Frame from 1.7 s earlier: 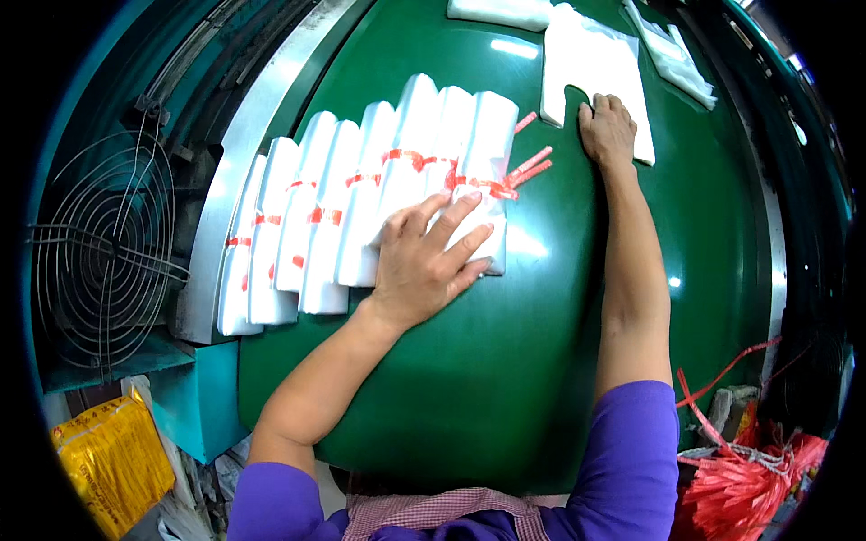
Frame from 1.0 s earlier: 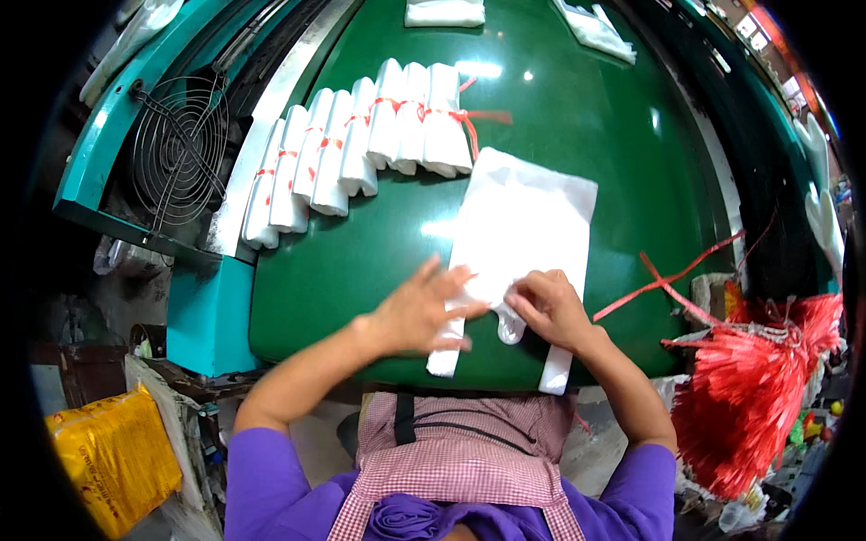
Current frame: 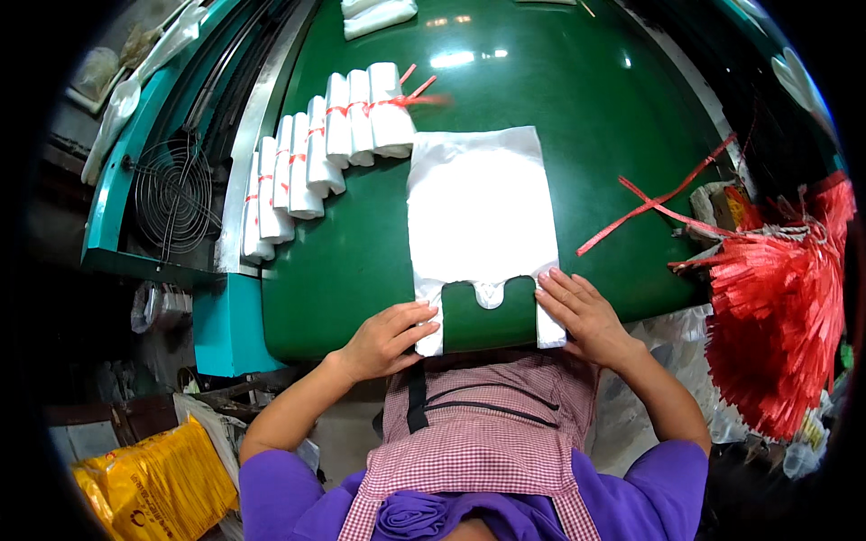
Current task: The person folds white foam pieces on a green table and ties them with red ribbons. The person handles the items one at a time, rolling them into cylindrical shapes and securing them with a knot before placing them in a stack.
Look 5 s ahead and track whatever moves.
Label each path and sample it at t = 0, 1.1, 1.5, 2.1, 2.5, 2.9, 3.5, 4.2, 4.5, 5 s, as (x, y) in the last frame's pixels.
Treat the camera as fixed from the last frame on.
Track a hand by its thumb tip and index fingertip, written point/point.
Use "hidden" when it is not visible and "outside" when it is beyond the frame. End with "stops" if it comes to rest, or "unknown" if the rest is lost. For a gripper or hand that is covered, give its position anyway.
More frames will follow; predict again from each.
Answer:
white plastic bag stack: (482, 216) (478, 224) (474, 223) (483, 278) (482, 277) (479, 303) (486, 298) (423, 285) (437, 305) (427, 300)
red ribbon: (656, 203) (656, 203) (656, 203) (656, 203) (656, 203) (656, 203) (656, 203) (479, 306) (422, 257) (430, 252)
left hand: (419, 353)/(437, 325) (476, 293)/(481, 281) (467, 289)/(475, 259) (443, 311)/(464, 295) (459, 286)/(473, 276) (456, 337)/(470, 312) (482, 309)/(485, 276) (424, 291)/(447, 260) (455, 296)/(468, 275) (460, 262)/(462, 265)
right hand: (563, 338)/(539, 294) (507, 266)/(495, 235) (489, 291)/(491, 244) (532, 258)/(515, 235) (525, 296)/(500, 280) (498, 344)/(506, 304) (583, 236)/(604, 208) (500, 336)/(488, 314) (491, 321)/(498, 326) (471, 308)/(462, 296)

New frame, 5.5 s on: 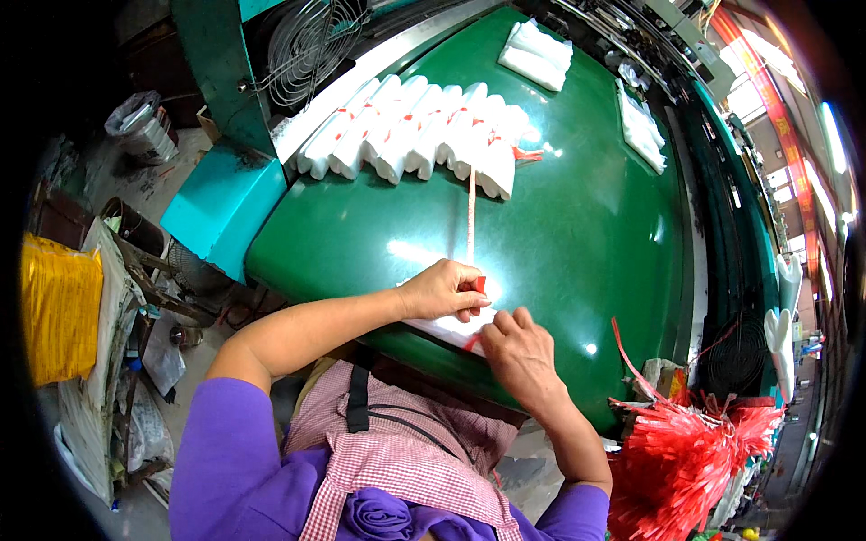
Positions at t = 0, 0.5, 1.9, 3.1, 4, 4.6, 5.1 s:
white plastic bag stack: (463, 322) (463, 299) (515, 153) stops
white plastic bag stack: hidden hidden hidden (582, 215) (547, 313) (584, 206) (535, 287)
white plastic bag stack: hidden hidden hidden (587, 158) (611, 309) (607, 165) (606, 197)
white plastic bag stack: hidden hidden hidden (579, 123) (617, 304) (614, 137) (625, 161)
red ribbon: (478, 281) (474, 330) (508, 150) (526, 144) stops
left hand: (488, 302)/(479, 305) (465, 342)/(467, 335) (495, 203)/(505, 184) (484, 202)/(505, 175) (535, 341)/(533, 309) (525, 252)/(531, 232) (557, 371)/(594, 383)
right hand: (484, 347)/(488, 335) (480, 316)/(474, 307) (530, 150)/(530, 140) (569, 273)/(581, 261) (560, 341)/(563, 334) (562, 222)/(570, 212) (494, 334)/(502, 320)

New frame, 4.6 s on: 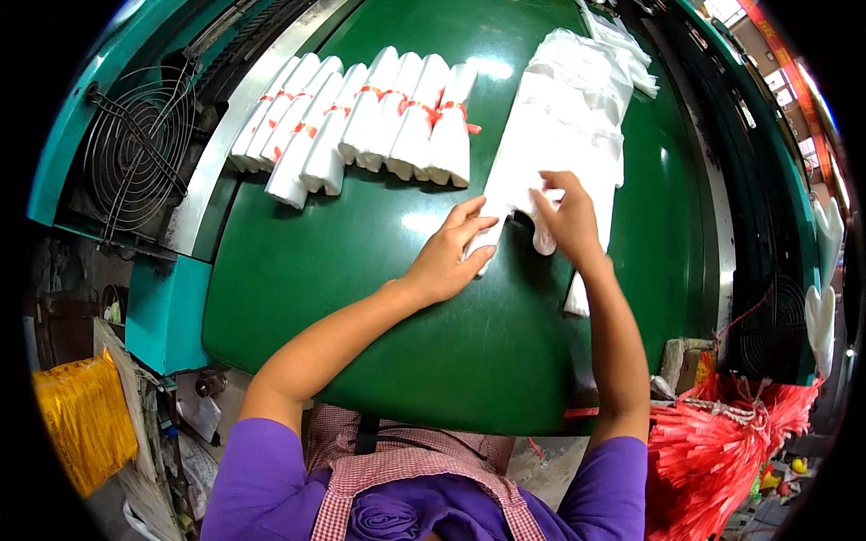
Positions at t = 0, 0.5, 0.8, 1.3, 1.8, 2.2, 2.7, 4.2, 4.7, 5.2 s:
white plastic bag stack: (558, 169) (508, 297) (519, 305) (505, 312) (501, 311) (495, 313) (500, 301) (471, 353) (452, 387) (420, 396)
white plastic bag stack: (575, 108) (569, 138) stops
red ribbon: hidden (619, 414) (619, 414) (619, 414) (619, 414) (619, 414) (619, 414) (619, 414) (634, 375) (651, 335)
left hand: (489, 251)/(493, 221) (440, 527)/(518, 512) outside (378, 411)/(423, 390) (473, 346)/(484, 334) (446, 392)/(473, 385) (464, 358)/(487, 337) (442, 336)/(447, 316) (445, 390)/(452, 364) (402, 389)/(424, 367)
right hand: (534, 195)/(543, 177) (469, 358)/(473, 343) (468, 363)/(472, 348) (503, 431)/(513, 391) (518, 412)/(512, 398) (488, 375)/(490, 347) (481, 371)/(501, 335) (492, 348)/(505, 331) (622, 377)/(617, 371) (645, 331)/(642, 326)

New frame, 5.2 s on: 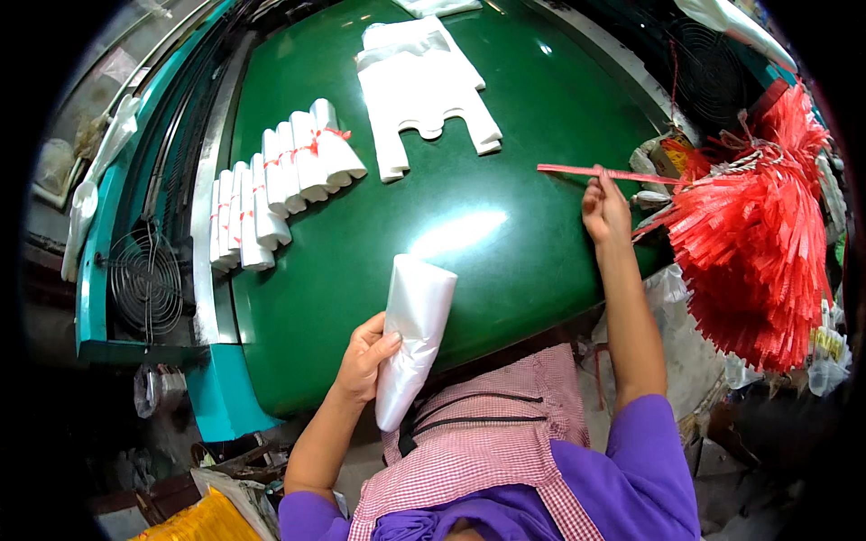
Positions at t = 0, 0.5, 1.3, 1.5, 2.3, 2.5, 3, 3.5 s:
white plastic bag stack: (413, 338) (385, 301) (409, 313) (404, 307) (343, 130) (351, 124) stops
white plastic bag stack: (421, 92) (421, 92) (421, 92) (421, 92) (421, 92) (412, 90) (451, 178) (443, 172)
red ribbon: (606, 173) (381, 296) (390, 290) (421, 329) (338, 123) (345, 117) stops
left hand: (395, 340)/(409, 317) (385, 306)/(392, 287) (422, 302)/(411, 303) (434, 327)/(422, 325) (312, 243)/(304, 236) (308, 248)/(299, 241) (391, 306)/(380, 275) (416, 326)/(410, 292)
right hand: (604, 175)/(598, 174) (461, 365)/(461, 361) (431, 285)/(420, 294) (424, 301)/(416, 294) (347, 139)/(354, 115) (397, 119)/(402, 106) (480, 232)/(471, 220) (473, 230)/(476, 213)

